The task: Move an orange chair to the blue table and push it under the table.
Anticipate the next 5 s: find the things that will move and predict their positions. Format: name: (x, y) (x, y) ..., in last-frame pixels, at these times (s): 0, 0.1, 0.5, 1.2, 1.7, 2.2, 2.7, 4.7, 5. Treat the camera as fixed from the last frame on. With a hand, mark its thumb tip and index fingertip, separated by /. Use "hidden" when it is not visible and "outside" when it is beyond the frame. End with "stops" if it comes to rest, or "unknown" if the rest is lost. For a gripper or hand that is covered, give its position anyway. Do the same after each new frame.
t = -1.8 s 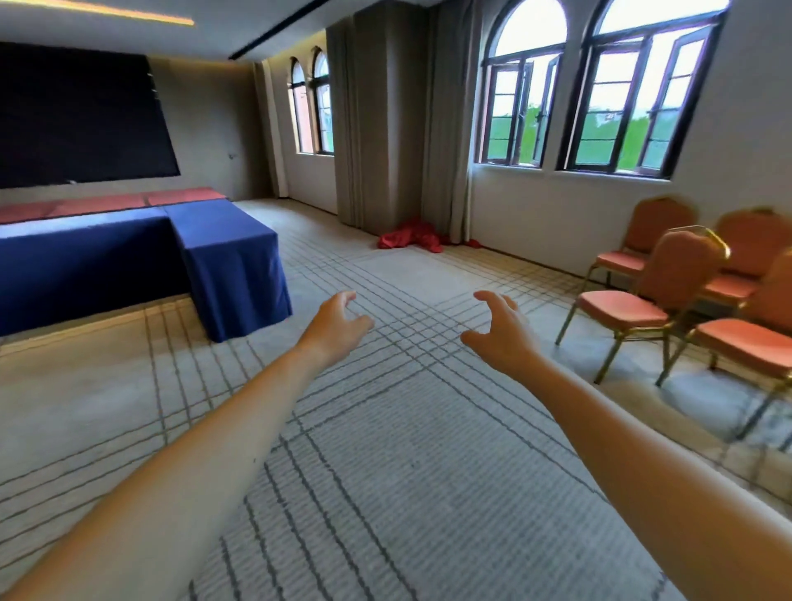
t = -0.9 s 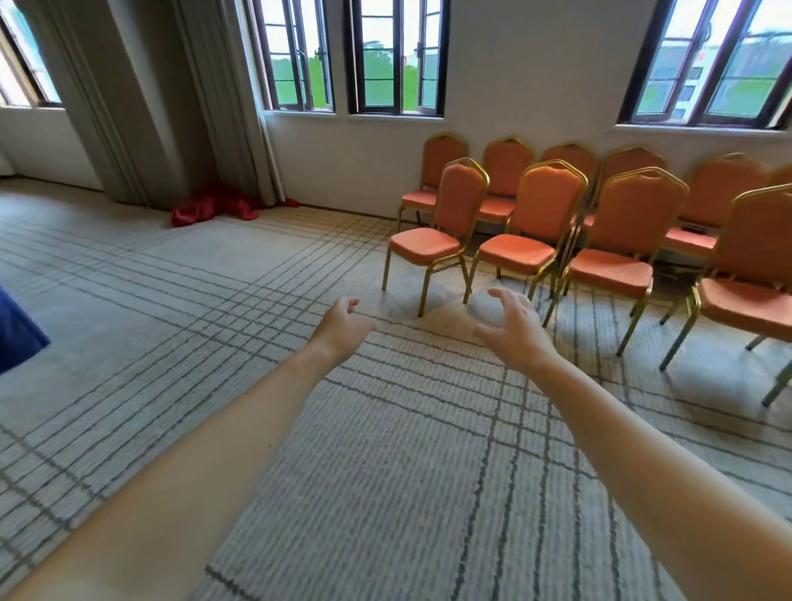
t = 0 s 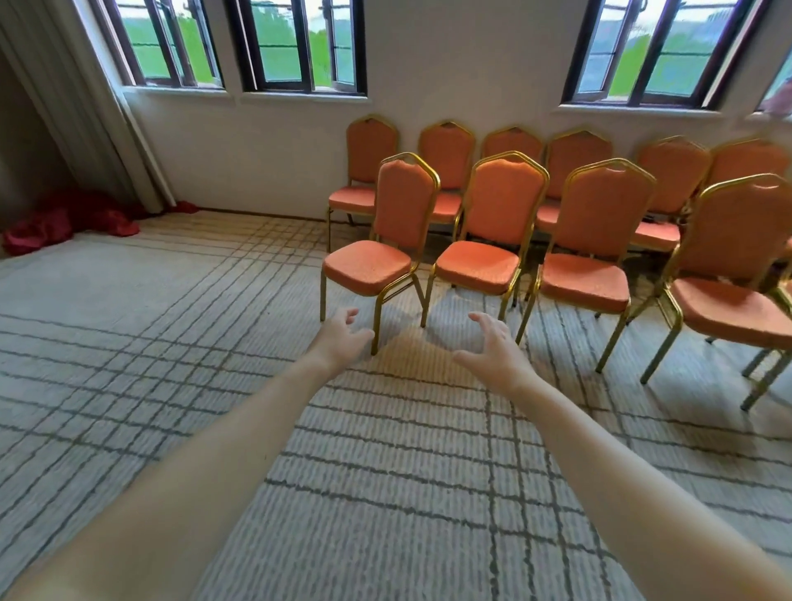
orange chair with gold frame: (379, 254) (379, 254) (379, 254) (379, 254) (379, 254) (379, 254) (375, 255) (365, 239) (359, 208)
left hand: (371, 327)/(354, 305) (371, 308)/(357, 289) (375, 231)/(364, 225) (362, 184)/(354, 186) (343, 197)/(334, 202) (335, 226)/(329, 233) (338, 249)/(329, 261) (323, 233)/(325, 250) (312, 194)/(313, 218)
right hand: (452, 349)/(470, 310) (445, 325)/(463, 293) (423, 234)/(433, 217) (394, 182)/(401, 175) (375, 186)/(379, 187) (366, 211)/(367, 213) (369, 238)/(374, 238) (359, 211)/(371, 227) (350, 180)/(358, 197)

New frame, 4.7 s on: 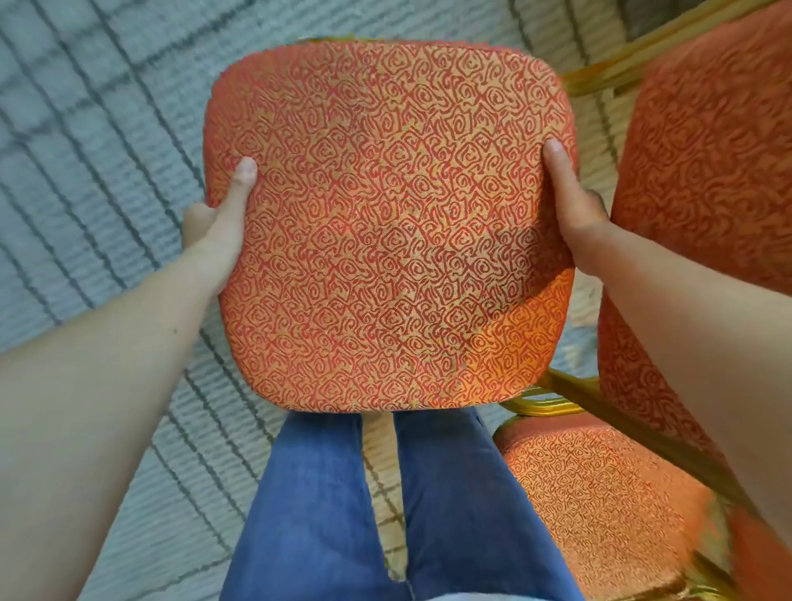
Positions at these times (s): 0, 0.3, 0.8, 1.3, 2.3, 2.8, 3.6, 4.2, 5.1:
orange chair with gold frame: (452, 233) (474, 219) (447, 202) (191, 66) hidden hidden hidden hidden hidden
left hand: (249, 159)/(244, 205) outside/(97, 148) unknown
right hand: (548, 133)/(549, 186) outside/(617, 86) unknown

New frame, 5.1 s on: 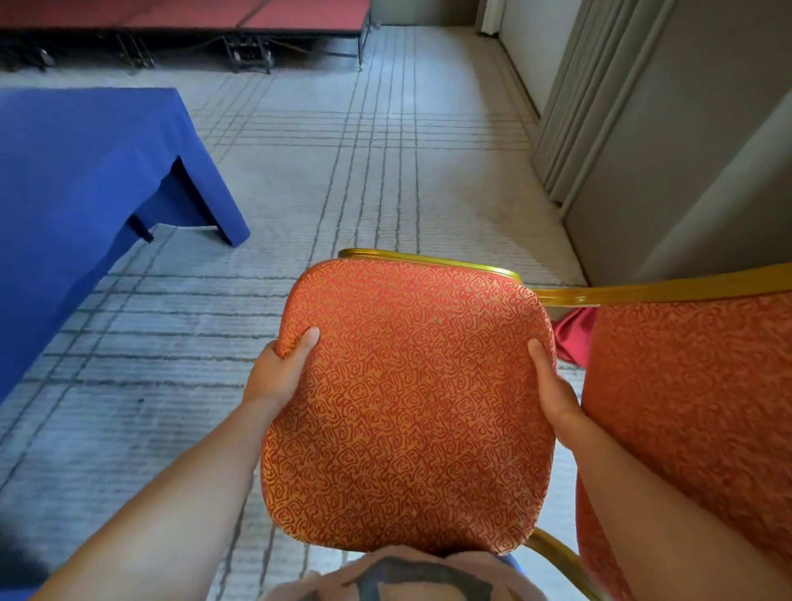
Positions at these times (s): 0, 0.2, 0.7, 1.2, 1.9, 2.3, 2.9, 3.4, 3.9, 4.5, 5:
orange chair with gold frame: (464, 403) (457, 330) (440, 239) (424, 144) (395, 90) (353, 77) (285, 53) (223, 36) (152, 33) (59, 25) outside
left hand: (315, 324)/(307, 343) (332, 252)/(322, 272) (345, 166)/(335, 189) (344, 63)/(335, 93) (326, 38)/(317, 70) (285, 34)/(281, 65) (215, 15)/(217, 44) (155, 4)/(162, 39) (79, 2)/(87, 34) outside outside
right hand: (534, 332)/(515, 359) (513, 254)/(501, 292) (482, 185)/(479, 215) (455, 76)/(459, 115) (403, 27)/(410, 59) (355, 20)/(366, 60) (276, 1)/(291, 38) outside/(225, 26) outside/(159, 28) outside/(65, 22) outside

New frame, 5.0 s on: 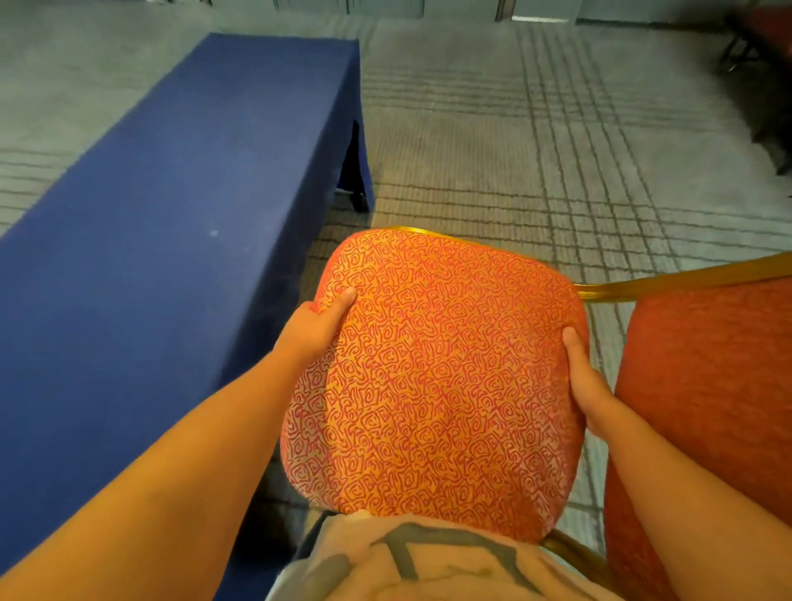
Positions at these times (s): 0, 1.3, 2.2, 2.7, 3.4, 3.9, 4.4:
orange chair with gold frame: (488, 390) (462, 126) (442, 192) (443, 198) (463, 184) stops
left hand: (350, 280)/(336, 304) (386, 82)/(383, 106) (383, 167)/(374, 186) (384, 175)/(375, 190) (409, 145)/(397, 149) (433, 96)/(426, 103) (449, 68)/(440, 74)
right hand: (571, 327)/(553, 360) (495, 85)/(494, 127) (465, 168)/(466, 188) (465, 177)/(471, 190) (454, 148)/(461, 153) (475, 113)/(475, 103) (489, 95)/(493, 92)

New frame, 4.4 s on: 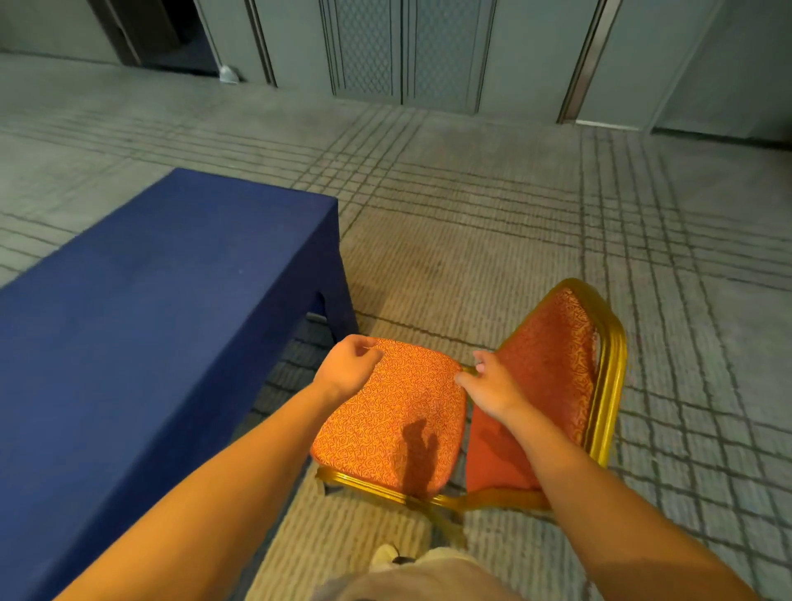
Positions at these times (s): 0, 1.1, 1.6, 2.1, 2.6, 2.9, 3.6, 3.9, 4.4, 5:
orange chair with gold frame: (448, 419) (448, 419) (448, 419) (447, 408) (448, 408) (447, 410) (449, 411) (445, 410) (401, 395) (331, 362)
left hand: (381, 348)/(374, 342) (521, 367)/(501, 367) (497, 374)/(489, 382) (516, 415)/(507, 432) (510, 428)/(504, 453) (502, 436)/(495, 468) (502, 432)/(517, 481) (493, 437)/(511, 476) (441, 422)/(454, 465) (314, 361)/(320, 402)
right hand: (456, 379)/(472, 358) (574, 337)/(550, 310) (523, 349)/(514, 341) (523, 375)/(518, 371) (511, 357)/(504, 354) (505, 349)/(505, 343) (506, 344)/(513, 343) (504, 340)/(509, 339) (460, 324)/(473, 325) (360, 292)/(371, 295)

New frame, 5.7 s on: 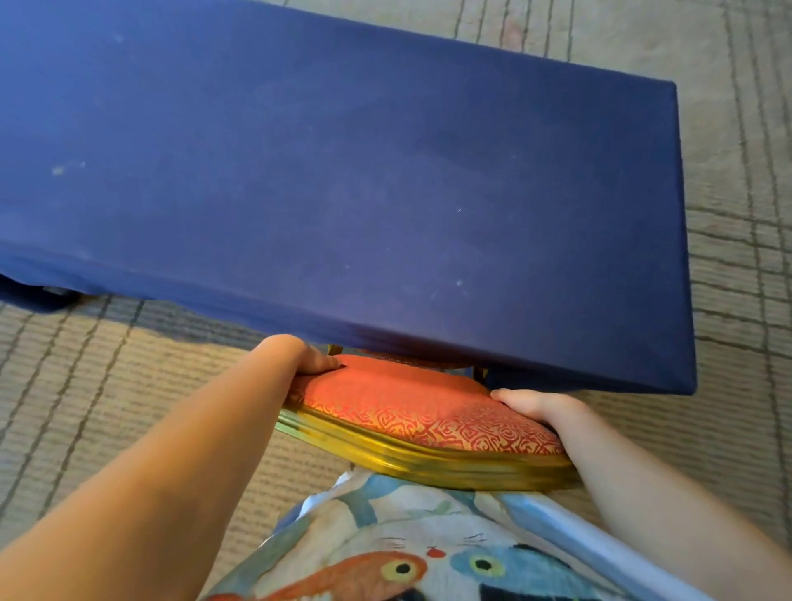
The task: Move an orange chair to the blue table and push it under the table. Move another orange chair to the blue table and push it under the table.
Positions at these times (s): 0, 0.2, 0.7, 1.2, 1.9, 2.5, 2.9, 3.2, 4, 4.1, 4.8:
orange chair with gold frame: (415, 399) (414, 405) (422, 376) (422, 376) (422, 376) hidden hidden hidden hidden hidden hidden
left hand: (346, 356)/(309, 359) (341, 360)/(309, 362) (327, 352)/(308, 354) (394, 339)/(388, 322) outside outside outside outside outside outside outside
right hand: (489, 388)/(492, 405) (484, 393)/(499, 404) (430, 376)/(438, 384) (494, 380)/(501, 344) outside outside outside outside outside outside outside

